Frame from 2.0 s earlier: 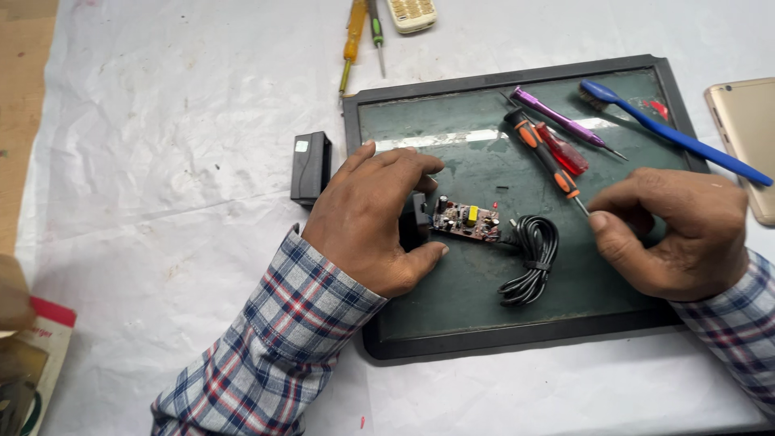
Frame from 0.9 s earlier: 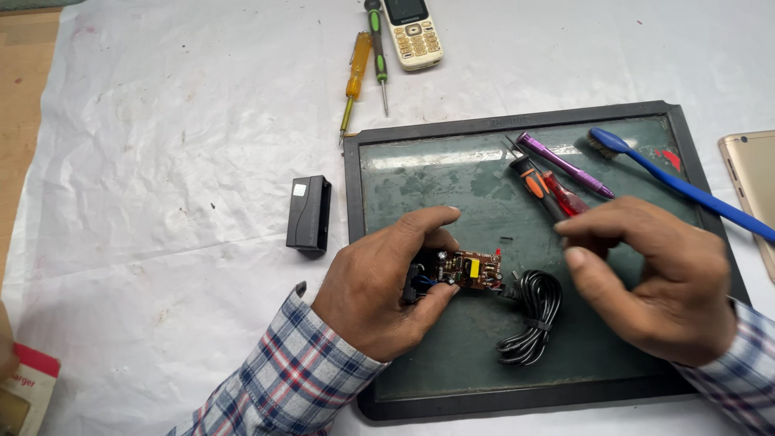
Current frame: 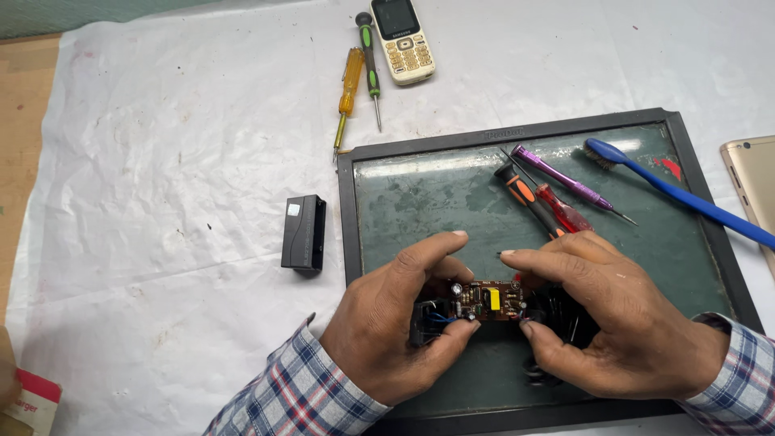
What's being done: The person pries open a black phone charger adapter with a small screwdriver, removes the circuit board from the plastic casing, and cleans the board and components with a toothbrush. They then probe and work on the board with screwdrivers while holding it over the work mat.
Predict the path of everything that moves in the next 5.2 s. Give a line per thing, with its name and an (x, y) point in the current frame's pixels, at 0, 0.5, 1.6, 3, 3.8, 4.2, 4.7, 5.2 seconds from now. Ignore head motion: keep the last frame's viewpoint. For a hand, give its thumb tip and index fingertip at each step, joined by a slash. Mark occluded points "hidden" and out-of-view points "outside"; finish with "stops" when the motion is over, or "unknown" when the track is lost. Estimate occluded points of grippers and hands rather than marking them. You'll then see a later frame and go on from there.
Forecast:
charger circuit board: (488, 300) (510, 288) (515, 316) (492, 319) (490, 317) (492, 316) (494, 317) (510, 317)
black charger plug base: (429, 321) (428, 302) (424, 306) (421, 327) (423, 326) stops
coiled black cable: (557, 327) (575, 347) (579, 328) (565, 368) (565, 368) (565, 368) (565, 368) hidden
orange and black screwdriver: (532, 203) (532, 203) (532, 203) (532, 203) (521, 214) (534, 225) stops
left hand: (468, 327)/(460, 233) (465, 337)/(439, 226) (455, 335)/(440, 248) (462, 343)/(474, 283) (465, 343)/(471, 289) (467, 343)/(473, 285) (467, 345)/(474, 288) (462, 343)/(469, 274)
right hand: (531, 332)/(508, 254) (553, 320)/(542, 263) (551, 368)/(553, 335) (546, 354)/(518, 302) (555, 260)/(568, 215) (562, 257)/(567, 232) (569, 252)/(576, 227) (538, 352)/(530, 313)

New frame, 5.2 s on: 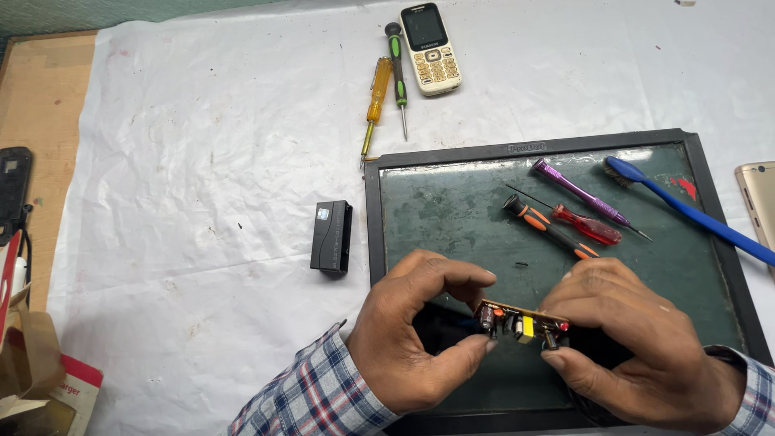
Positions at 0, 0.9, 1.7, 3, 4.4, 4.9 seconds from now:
charger circuit board: (523, 323) (528, 342) (535, 341) (531, 314) (534, 305) (533, 297)
black charger plug base: (443, 329) (453, 318) (435, 332) (465, 342) (465, 336) (468, 330)
coiled black cable: hidden hidden (588, 381) (585, 394) stops
left hand: (477, 346)/(485, 280) (497, 378)/(490, 315) (492, 337)/(488, 321) (485, 353)/(495, 280) (490, 357)/(498, 275) (488, 350)/(495, 273)
right hand: (549, 358)/(543, 319) (550, 393)/(565, 309) (575, 349)/(551, 303) (553, 355)/(540, 291) (554, 347)/(540, 284) (554, 337)/(541, 276)

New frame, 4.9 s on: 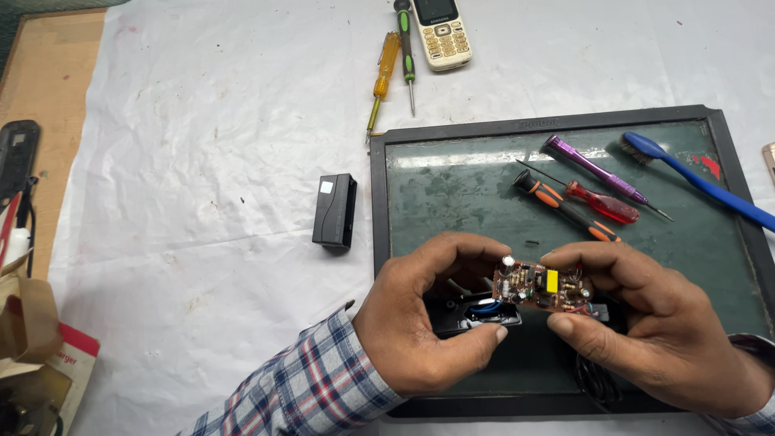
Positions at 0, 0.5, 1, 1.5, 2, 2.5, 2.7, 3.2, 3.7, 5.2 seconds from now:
charger circuit board: (542, 285) (548, 279) (551, 278) (557, 274) (544, 281) (522, 277) (501, 268) (482, 245) (493, 261) (489, 225)
black charger plug base: (475, 315) (482, 309) (486, 306) (491, 306) (467, 299) (478, 306) (460, 299) (435, 294) (439, 282) hidden
coiled black cable: (593, 378) (593, 378) (593, 378) (593, 378) (593, 378) (593, 378) (593, 378) (593, 378) (593, 378) (506, 163)
blue toothbrush: (705, 184) (705, 184) (705, 184) (705, 184) (705, 184) (705, 184) (675, 162) (716, 177) (580, 227) (603, 167)
left hand: (495, 335)/(503, 257) (501, 331)/(510, 252) (503, 329)/(515, 256) (512, 325)/(518, 252) (513, 311)/(513, 253) (483, 295)/(488, 252) (468, 283)/(469, 241) (449, 263)/(454, 215) (476, 285)/(473, 234) (455, 246)/(481, 243)
right hand: (564, 328)/(551, 265) (570, 317)/(556, 255) (575, 317)/(561, 259) (580, 307)/(560, 249) (572, 326)/(558, 253) (606, 280)/(593, 220) (682, 177)/(682, 162) (674, 166)/(686, 150) (590, 250)/(573, 213) (566, 178)/(555, 151)

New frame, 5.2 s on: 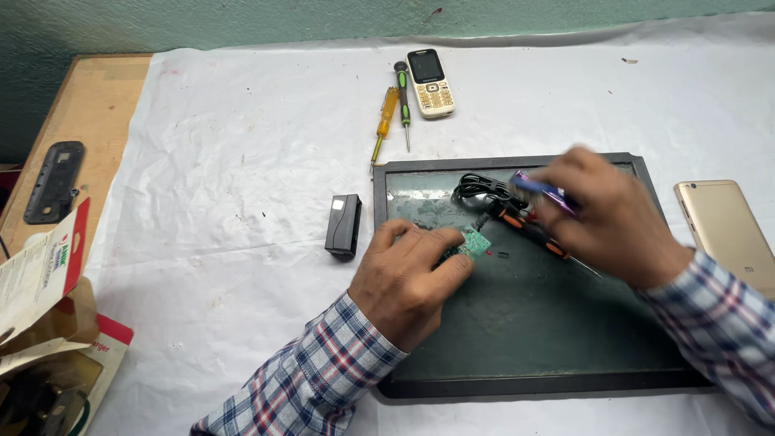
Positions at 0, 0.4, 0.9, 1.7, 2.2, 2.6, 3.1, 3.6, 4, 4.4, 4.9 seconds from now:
charger circuit board: (470, 245) (469, 257) (466, 261) (467, 262) (484, 255) (483, 250) (475, 257) stops
black charger plug base: hidden hidden hidden (422, 247) (433, 259) (441, 268) (452, 281) (452, 278) (443, 272) (447, 286) (440, 273)
blue toothbrush: (557, 196) (531, 258) (590, 208) (537, 238) (562, 276) (544, 287) (566, 309) (565, 300) (567, 245) (539, 245) (518, 286)
left hand: (441, 263)/(463, 260) (429, 298)/(466, 261) (447, 292)/(447, 232) (450, 294)/(460, 234) (482, 297)/(478, 219) (483, 288)/(481, 219) (473, 293)/(471, 222) (482, 294)/(470, 219) (467, 290)/(462, 221) (470, 298)/(462, 257) (477, 301)/(454, 220)
right hand: (533, 209)/(523, 186) (514, 269)/(498, 249) (563, 212)/(566, 191) (542, 280)/(547, 253) (578, 276)/(556, 250) (552, 288)/(553, 262) (555, 306)/(554, 285) (544, 309)/(538, 283) (580, 260)/(556, 231) (555, 261)/(544, 234) (537, 308)/(526, 286)

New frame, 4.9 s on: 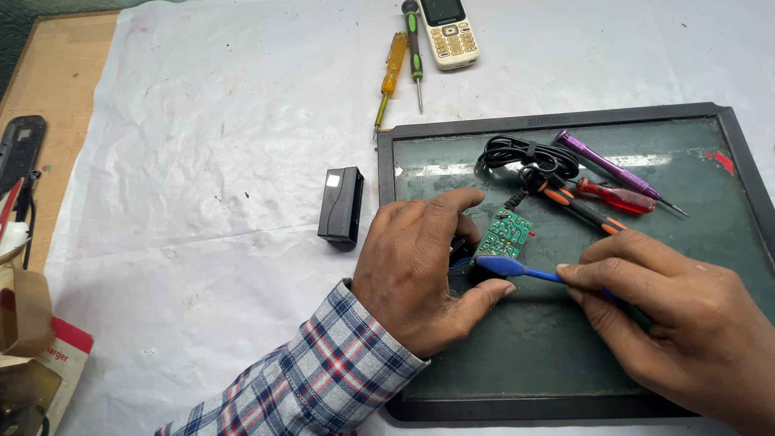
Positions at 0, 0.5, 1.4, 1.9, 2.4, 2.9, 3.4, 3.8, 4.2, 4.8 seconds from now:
charger circuit board: (503, 239) (498, 243) (499, 242) (493, 235) (483, 233) (472, 252) (481, 259) (479, 265) (481, 269) (485, 269)
black charger plug base: (461, 260) (457, 257) (455, 263) (452, 261) (466, 295) (481, 333) (524, 337) stops
coiled black cable: (528, 156) (528, 156) (528, 156) (528, 156) (523, 165) (516, 179) (520, 167) stops
blue toothbrush: (563, 279) (576, 248) (554, 283) (587, 224) (582, 227) (566, 238) (579, 220) (578, 223) (570, 244) (576, 267)
left hand: (506, 293)/(478, 197) (504, 289)/(479, 201) (497, 293)/(474, 208) (487, 276)/(473, 225) (452, 236)/(465, 213) (439, 238)/(456, 240) (441, 281)/(445, 225) (449, 306)/(485, 224) (459, 308)/(473, 204) (464, 310)/(473, 201)
right hand: (578, 298)/(565, 273) (588, 267)/(581, 244) (571, 301)/(559, 278) (596, 239)/(594, 216) (592, 244)/(590, 220) (581, 255)/(578, 228) (598, 239)/(593, 213) (594, 243)/(590, 216) (597, 258)/(583, 231) (599, 273)/(587, 255)

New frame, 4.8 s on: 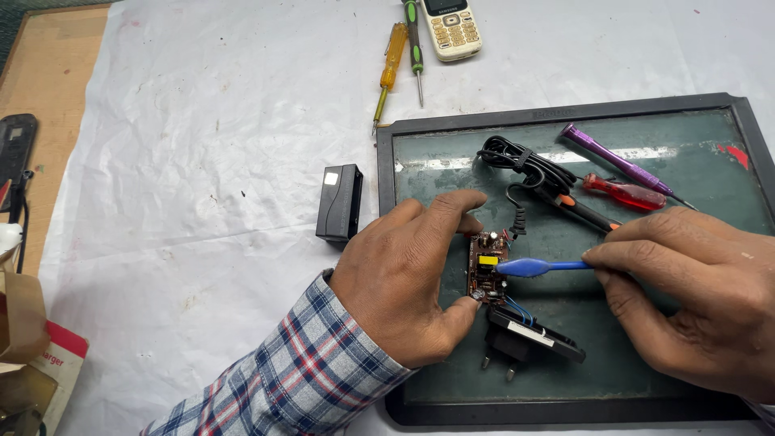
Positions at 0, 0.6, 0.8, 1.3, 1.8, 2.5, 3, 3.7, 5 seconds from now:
charger circuit board: (488, 266) (487, 266) (488, 267) (487, 266) (484, 257) (507, 270) (531, 291) (529, 281) (519, 270)
black charger plug base: (528, 338) (528, 338) (528, 338) (528, 338) (549, 301) (553, 206) (510, 213) stops
coiled black cable: (526, 161) (526, 161) (526, 161) (526, 161) (526, 161) (486, 169) (441, 213) stops
blue toothbrush: (581, 264) (580, 262) (581, 260) (586, 252) (651, 366) (623, 254) (618, 248) (635, 221) (624, 240)
orange and black screwdriver: (581, 211) (581, 211) (581, 211) (581, 211) (581, 211) (581, 211) (573, 161) stops
small red screwdriver: (621, 193) (621, 193) (621, 193) (621, 193) (621, 193) (611, 176) (606, 166) stops
left hand: (466, 308)/(475, 197) (461, 307)/(469, 197) (460, 308)/(470, 200) (463, 307)/(471, 200) (481, 298)/(479, 199) (492, 317)/(485, 254) (518, 329)/(500, 300) (523, 346)/(514, 270) (502, 312)/(504, 256)
right hand: (605, 270)/(593, 251) (601, 271)/(591, 254) (603, 271)/(594, 253) (609, 263)/(602, 246) (598, 322)/(567, 280) (584, 260)/(587, 164) (588, 232)/(572, 191) (646, 216)/(621, 187) (588, 271)/(593, 240)

